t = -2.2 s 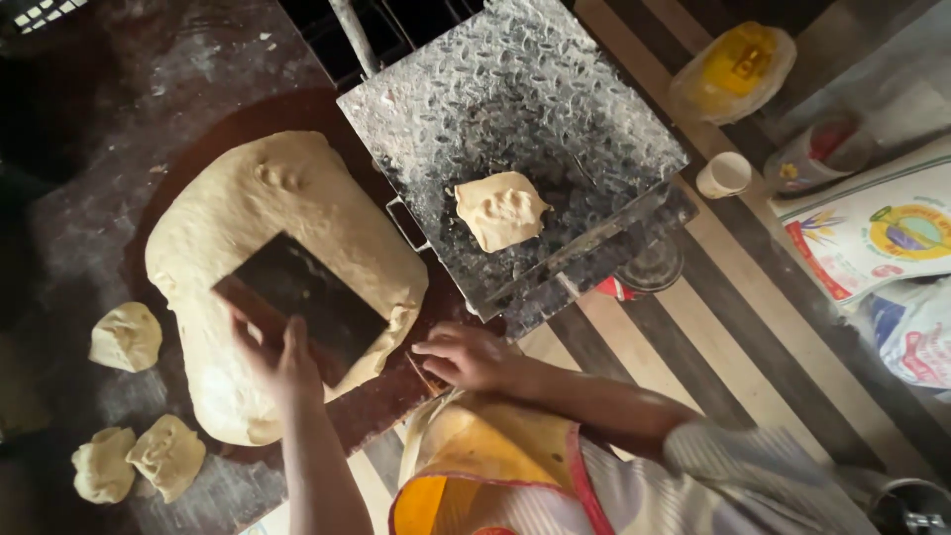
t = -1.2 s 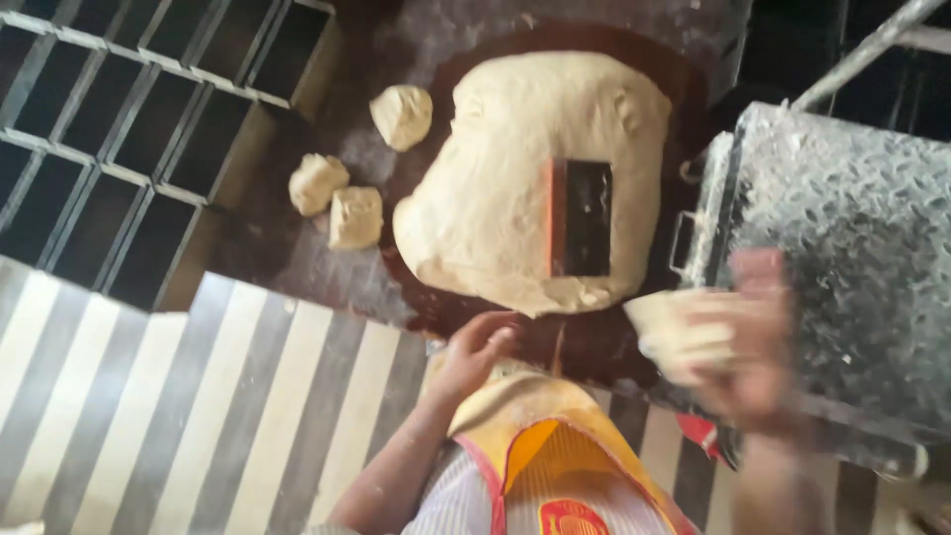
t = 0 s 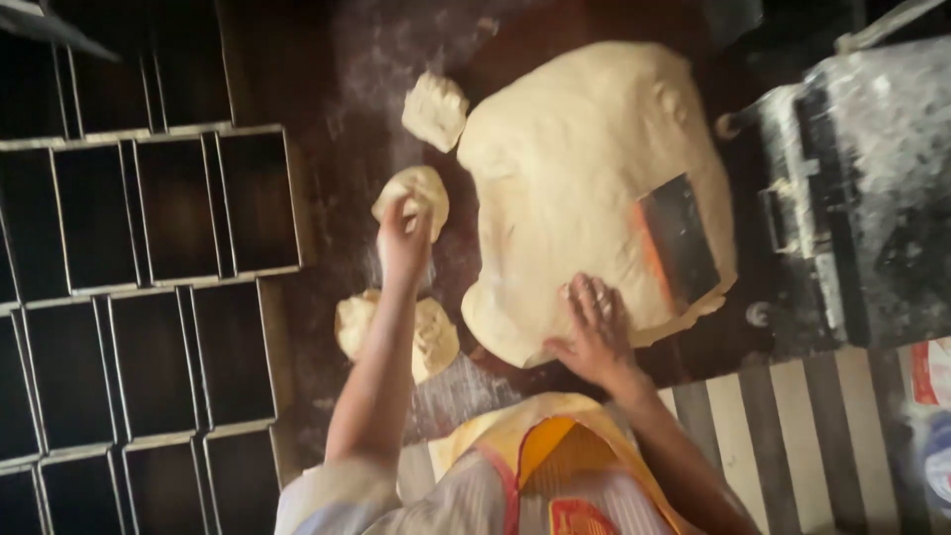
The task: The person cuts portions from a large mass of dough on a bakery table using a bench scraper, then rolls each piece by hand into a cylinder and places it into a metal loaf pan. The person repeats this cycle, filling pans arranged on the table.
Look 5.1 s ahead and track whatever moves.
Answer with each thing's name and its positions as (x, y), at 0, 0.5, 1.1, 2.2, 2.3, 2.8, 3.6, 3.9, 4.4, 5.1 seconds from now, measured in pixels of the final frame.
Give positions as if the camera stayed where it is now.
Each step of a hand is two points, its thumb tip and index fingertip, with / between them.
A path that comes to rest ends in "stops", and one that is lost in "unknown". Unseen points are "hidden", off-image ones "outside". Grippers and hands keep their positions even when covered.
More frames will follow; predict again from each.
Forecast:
small pale dough portion: (428, 339) (403, 328) (360, 370) (478, 321) (470, 316) (489, 334) (423, 391) (399, 393) (429, 386) (420, 374)
left hand: (429, 210)/(411, 193) (430, 337)/(376, 318) (361, 376)/(349, 351) (484, 323)/(484, 306) (477, 337)/(474, 314) (496, 323)/(475, 307) (408, 388)/(399, 379) (328, 398)/(317, 391) (430, 400)/(420, 368) (368, 372)/(351, 355)
right hand: (544, 343)/(566, 287) (495, 324)/(500, 302) (507, 336)/(496, 337) (608, 399)/(606, 382) (614, 389)/(613, 377) (597, 393)/(596, 380) (453, 363)/(421, 364) (470, 371)/(462, 370) (441, 392)/(430, 361) (477, 352)/(483, 325)

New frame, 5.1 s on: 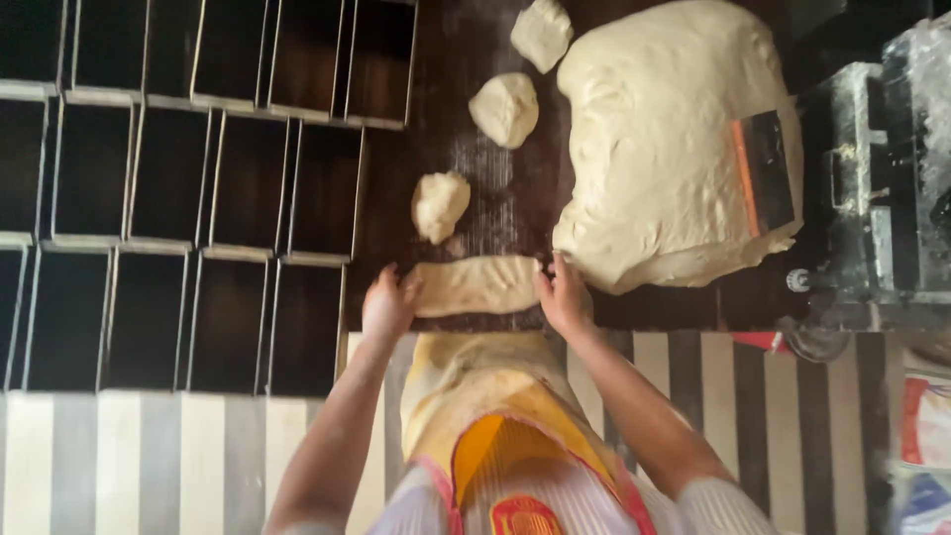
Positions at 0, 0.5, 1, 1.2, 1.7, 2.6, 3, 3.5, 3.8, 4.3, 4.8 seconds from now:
small pale dough portion: (474, 285) (452, 322) (504, 305) (495, 304) (476, 290) (480, 316) (473, 289) (482, 300) (488, 303) (478, 302) (477, 291)
left hand: (422, 273)/(404, 255) (360, 323)/(362, 300) (499, 288)/(497, 270) (503, 277)/(492, 240) (459, 239)/(458, 219) (488, 321)/(471, 283) (490, 328)/(475, 277) (472, 330)/(474, 307) (463, 302)/(465, 279) (481, 349)/(471, 306) (491, 340)/(476, 289)
right hand: (536, 274)/(546, 249) (547, 315)/(538, 302) (524, 300)/(520, 292) (541, 309)/(541, 300) (469, 330)/(471, 294) (457, 351)/(465, 302) (474, 354)/(485, 287) (492, 326)/(488, 309) (493, 325)/(493, 301) (483, 353)/(482, 301) (479, 365)/(488, 301)

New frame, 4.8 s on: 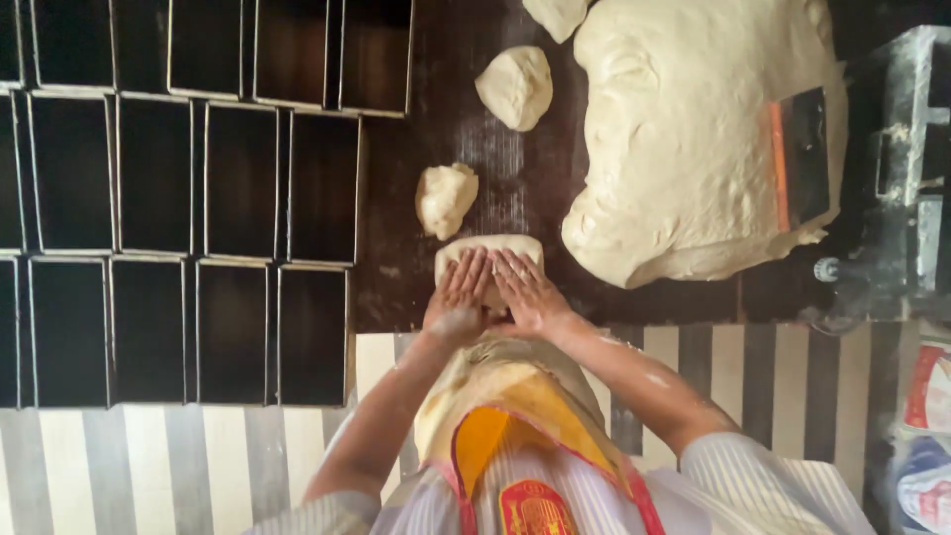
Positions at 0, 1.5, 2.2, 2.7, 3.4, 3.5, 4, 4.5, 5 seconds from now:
small pale dough portion: (489, 265) (517, 289) (506, 214) (509, 265) (490, 280) (485, 256) (499, 280) (504, 263) (482, 340)
left hand: (504, 316)/(487, 263) (502, 286)/(499, 259) (494, 231)/(470, 201) (470, 317)/(457, 274) (492, 301)/(482, 269) (485, 253)/(460, 218) (491, 315)/(481, 283) (471, 299)/(444, 265) (428, 295)/(419, 285)
right hand: (493, 340)/(501, 273) (508, 306)/(509, 267) (501, 236)/(505, 192) (539, 299)/(536, 264) (500, 303)/(496, 274) (495, 260)/(500, 222) (503, 320)/(493, 292) (500, 299)/(496, 262) (517, 274)/(518, 260)

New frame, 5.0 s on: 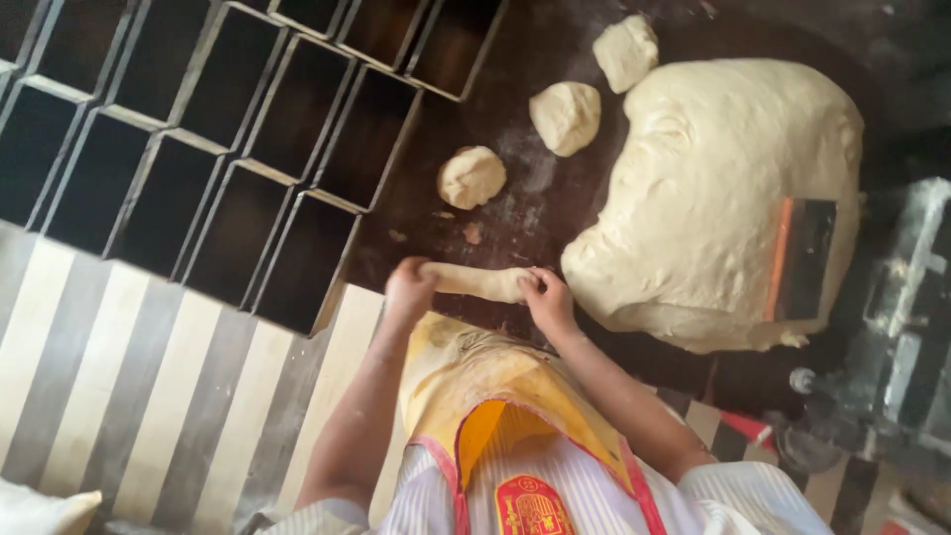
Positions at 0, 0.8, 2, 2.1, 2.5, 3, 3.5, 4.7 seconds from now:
small pale dough portion: (477, 281) (256, 290) (295, 277) stops
lumpy pale dough portion: (471, 177) (471, 177) (433, 265) (441, 297) (481, 310) (491, 302) (466, 305) (480, 285)
left hand: (434, 272)/(429, 262) (258, 348)/(249, 331) (398, 292)/(386, 260) (411, 296)/(429, 272) (437, 297)/(443, 283) (455, 288)/(443, 262) (422, 282)/(428, 276) (427, 275)/(415, 256)
right hand: (521, 280)/(526, 270) (358, 226)/(355, 207) (430, 249)/(430, 238) (447, 277)/(444, 268) (540, 323)/(542, 305) (525, 314)/(543, 295) (530, 310)/(532, 303) (523, 314)/(541, 299)

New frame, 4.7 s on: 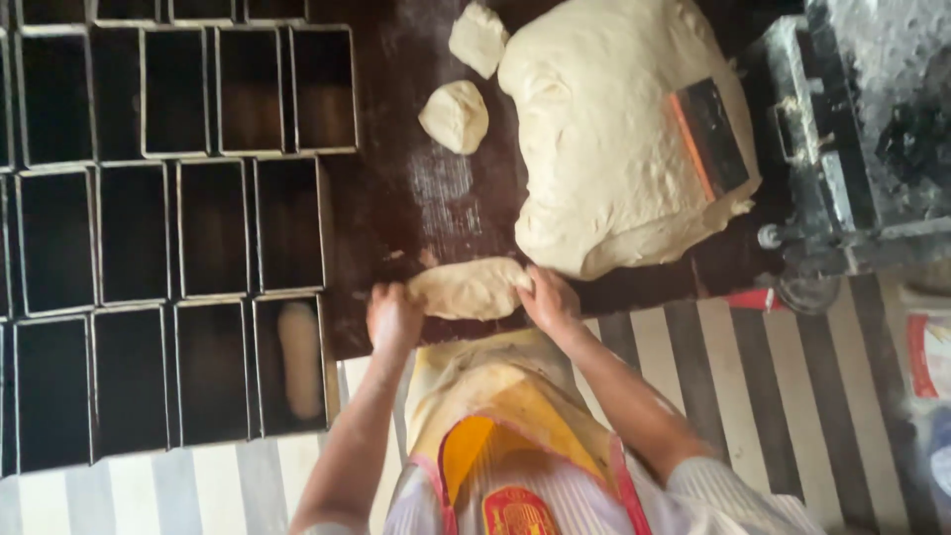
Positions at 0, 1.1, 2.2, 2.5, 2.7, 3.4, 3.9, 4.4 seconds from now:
lumpy pale dough portion: (468, 288) (464, 277) (472, 288) (467, 282) (459, 264) (485, 288) (473, 284) (465, 259)
left hand: (421, 298)/(402, 287) (490, 319)/(465, 272) (464, 330)/(463, 296) (476, 342)/(467, 287) (479, 307)/(459, 256) (474, 301)/(474, 294) (477, 349)/(473, 302) (469, 322)/(465, 273)
right hand: (519, 293)/(529, 273) (465, 319)/(459, 272) (480, 357)/(479, 305) (469, 343)/(470, 287) (469, 327)/(468, 263) (491, 301)/(486, 291) (480, 348)/(479, 301) (478, 325)/(474, 269)

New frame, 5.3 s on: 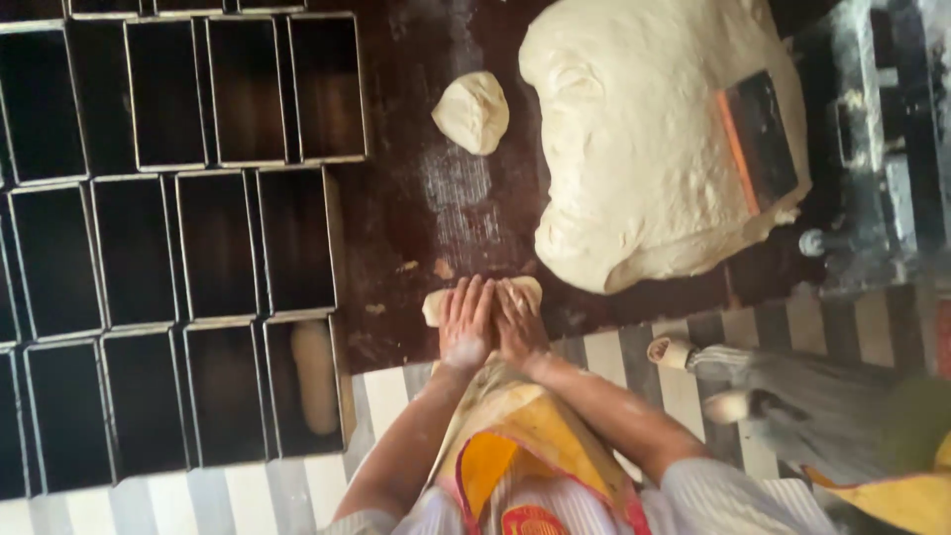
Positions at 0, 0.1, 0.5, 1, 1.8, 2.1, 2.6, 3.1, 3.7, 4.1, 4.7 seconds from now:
lumpy pale dough portion: (483, 300) (477, 294) (472, 248) (470, 210) (481, 344) (480, 330) (479, 337) (465, 290) (486, 313) (303, 421) (242, 368)
left hand: (487, 308)/(489, 277) (479, 290)/(477, 262) (481, 243)/(458, 211) (462, 176)/(437, 152) (441, 365)/(429, 333) (479, 318)/(470, 292) (483, 351)/(457, 314) (456, 299)/(431, 273) (463, 322)/(453, 310) (309, 482)/(286, 476) (264, 382)/(257, 377)
right hand: (494, 324)/(491, 288) (493, 299)/(487, 263) (484, 247)/(481, 218) (475, 175)/(481, 131) (550, 330)/(549, 306) (487, 324)/(484, 291) (493, 356)/(482, 329) (490, 294)/(483, 262) (512, 299)/(514, 290) (337, 370)/(323, 349) (395, 313)/(387, 297)

